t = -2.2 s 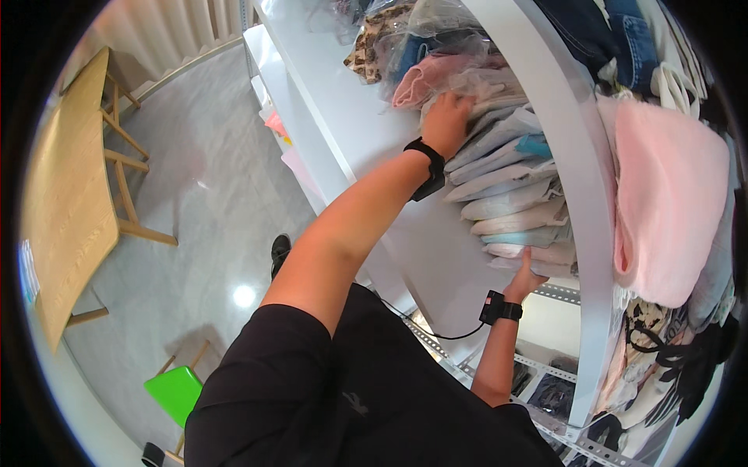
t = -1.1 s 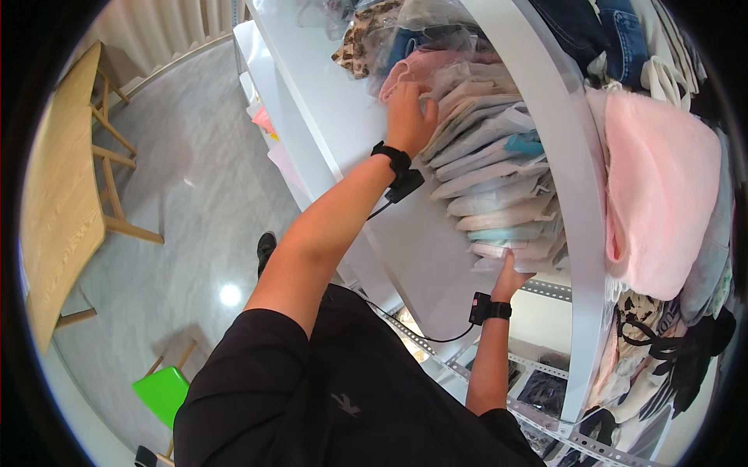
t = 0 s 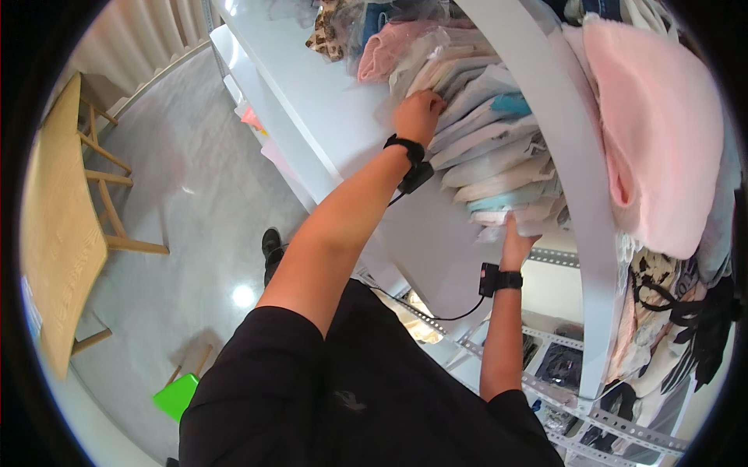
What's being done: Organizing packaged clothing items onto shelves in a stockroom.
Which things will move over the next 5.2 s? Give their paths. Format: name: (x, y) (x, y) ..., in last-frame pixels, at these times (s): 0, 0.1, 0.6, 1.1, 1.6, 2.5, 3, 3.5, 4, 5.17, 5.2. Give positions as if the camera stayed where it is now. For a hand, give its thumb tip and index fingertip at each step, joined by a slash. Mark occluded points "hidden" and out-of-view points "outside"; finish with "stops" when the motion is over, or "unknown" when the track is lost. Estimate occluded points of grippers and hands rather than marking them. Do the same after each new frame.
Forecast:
left hand: (442, 105)/(437, 104) (441, 104)/(435, 103) (464, 162)/(454, 154) (457, 163)/(445, 152) (427, 188)/(423, 176) (416, 193)/(415, 182) (409, 229)/(408, 214) (243, 331)/(239, 323) (248, 391)/(250, 393) (212, 393)/(215, 393) (211, 393)/(213, 395)
right hand: (508, 214)/(540, 216) (507, 211)/(535, 211) (506, 222)/(538, 218) (502, 233)/(528, 227) (484, 246)/(515, 242) (502, 235)/(530, 226) (500, 237)/(541, 238) (458, 271)/(487, 269) (309, 326)/(311, 319) (90, 326)/(92, 325) (86, 328)/(88, 326)

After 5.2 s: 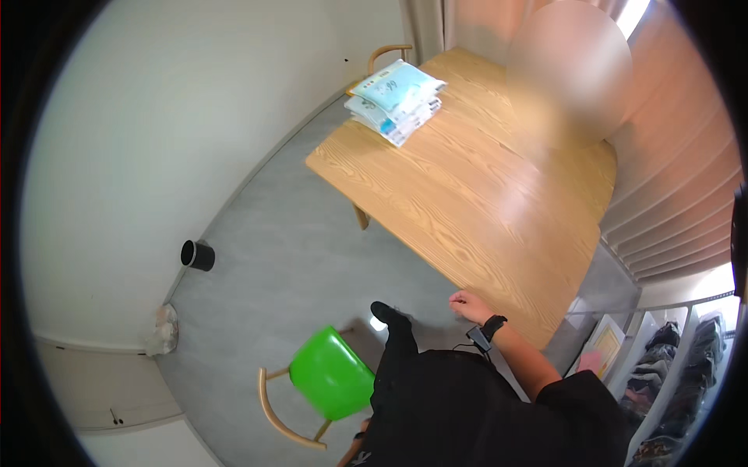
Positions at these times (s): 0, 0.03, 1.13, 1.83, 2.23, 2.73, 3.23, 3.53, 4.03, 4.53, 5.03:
light blue clothing packages: (397, 90) (397, 90) (402, 115) (413, 127) (375, 155) (364, 206) (363, 321) (414, 378) (400, 416) outside outside
left hand: (383, 419)/(379, 418) (378, 415)/(374, 414) (277, 247)/(279, 252) (321, 140)/(321, 143) (367, 139)/(371, 142) (383, 165)/(388, 169) (360, 285)/(389, 308) (419, 338)/(426, 347) (449, 415)/(443, 423) outside outside
right hand: (455, 304)/(454, 304) (451, 296)/(450, 296) (408, 123)/(408, 135) (400, 152)/(404, 156) (381, 184)/(380, 187) (353, 220)/(354, 220) (338, 350)/(341, 345) (396, 425)/(400, 420) (356, 443)/(361, 440) outside outside

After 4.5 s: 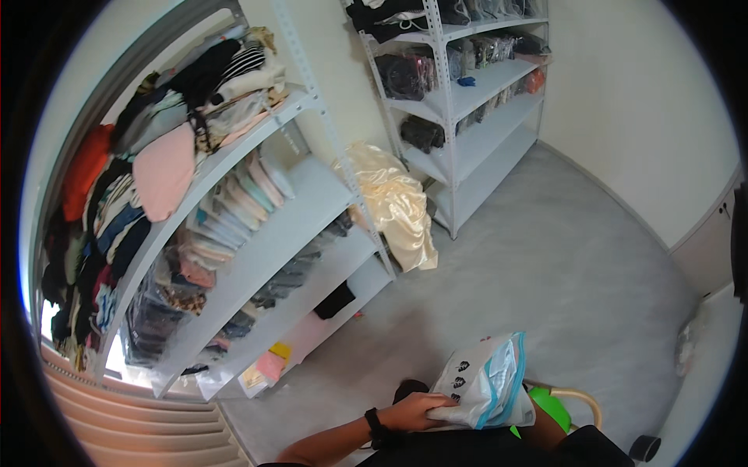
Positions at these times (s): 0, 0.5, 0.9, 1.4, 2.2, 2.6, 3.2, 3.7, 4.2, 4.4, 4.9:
light blue clothing packages: (485, 383) (468, 243) (432, 180) (354, 137) (324, 143) (304, 151) (294, 141) stops
left hand: (446, 424)/(458, 405) (441, 282)/(459, 254) (422, 216)/(428, 191) (374, 160)/(359, 163) (379, 187)/(373, 183) (325, 173)/(301, 174) (302, 181)/(290, 179) (300, 169)/(288, 171) (308, 189)/(295, 190) (310, 194)/(299, 198) (326, 235)/(315, 244)
right hand: (510, 360)/(501, 360) (498, 243)/(487, 242) (459, 189)/(448, 189) (386, 144)/(385, 151) (344, 153)/(336, 165) (318, 163)/(311, 175) (301, 164)/(305, 165) (284, 173)/(287, 171) (285, 157)/(288, 158) (284, 157)/(287, 158) (308, 156)/(304, 149)

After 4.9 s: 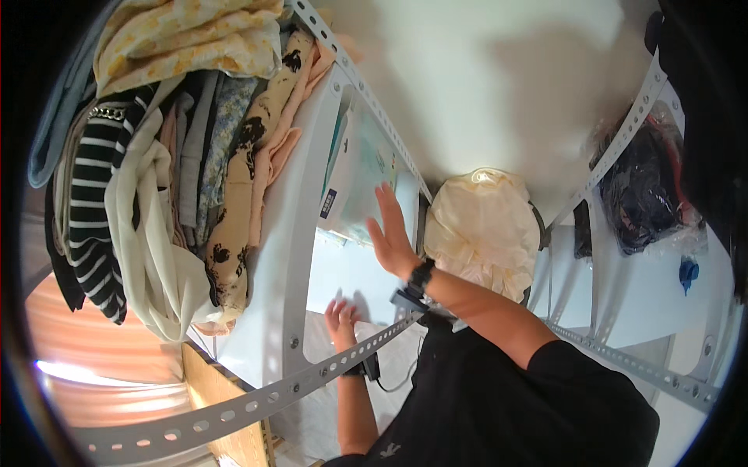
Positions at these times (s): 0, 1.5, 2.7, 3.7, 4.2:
left hand: (347, 310)/(336, 301) (463, 449)/(468, 446) unknown
right hand: (374, 223)/(382, 193) (383, 336)/(384, 331) (286, 461)/(289, 458) outside/(248, 464) outside

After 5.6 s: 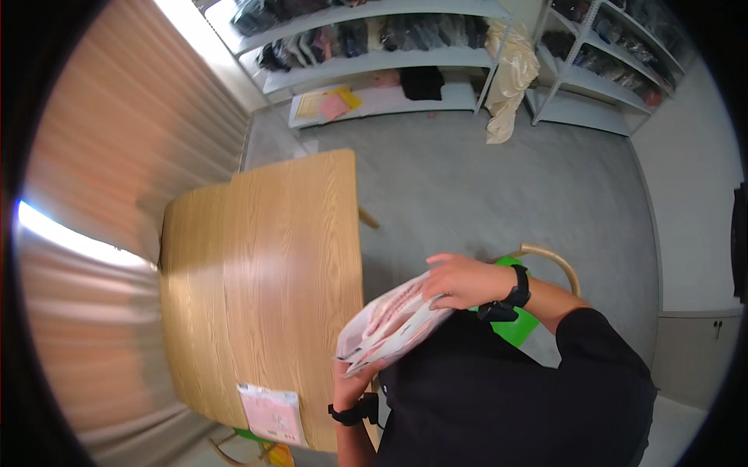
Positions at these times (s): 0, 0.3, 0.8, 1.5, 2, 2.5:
pink clothing packages: (395, 322) (414, 182) (474, 65) (566, 19) (557, 10) outside
left hand: (386, 364)/(370, 337) (373, 296)/(356, 256) (428, 161)/(426, 143) (523, 54)/(518, 51) (545, 35)/(541, 30) (542, 21)/(534, 16)
right hand: (440, 308)/(434, 304) (464, 216)/(457, 212) (507, 122)/(509, 120) (567, 113)/(573, 121) (563, 56)/(549, 53) (535, 23)/(523, 22)

